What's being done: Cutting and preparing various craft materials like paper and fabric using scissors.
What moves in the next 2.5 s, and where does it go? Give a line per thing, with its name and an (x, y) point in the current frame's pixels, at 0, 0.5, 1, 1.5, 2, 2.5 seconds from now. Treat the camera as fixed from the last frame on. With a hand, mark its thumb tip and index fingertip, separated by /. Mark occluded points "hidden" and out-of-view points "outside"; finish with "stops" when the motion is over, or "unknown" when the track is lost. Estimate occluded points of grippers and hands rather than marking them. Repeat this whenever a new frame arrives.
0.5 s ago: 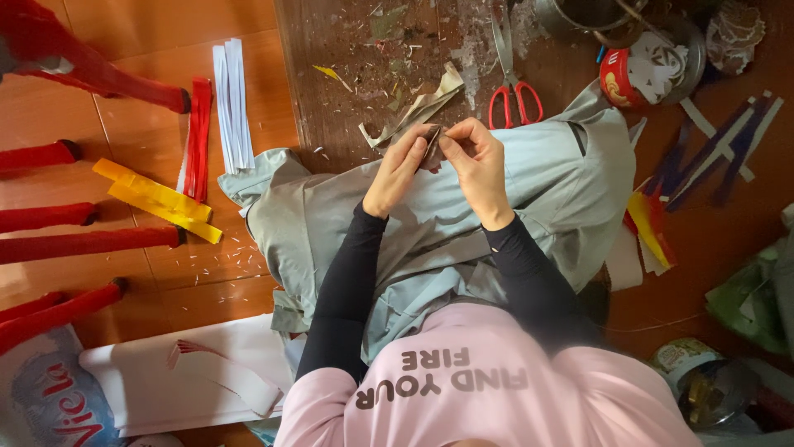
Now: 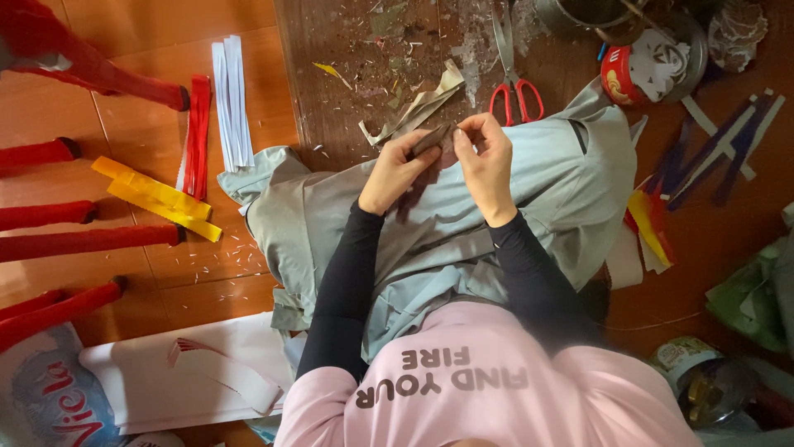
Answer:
brown fabric piece: (431, 156) (422, 150) (404, 130) (373, 123) (394, 105) (394, 117)
left hand: (434, 148)/(441, 135) (432, 145)/(437, 146) (397, 118)/(399, 111) (360, 109)/(361, 101) (391, 116)/(380, 95) (398, 124)/(394, 97)
right hand: (458, 131)/(461, 132) (447, 131)/(455, 113) (419, 158)/(422, 123) (436, 344)/(401, 333) (397, 156)/(403, 153) (395, 120)/(404, 112)

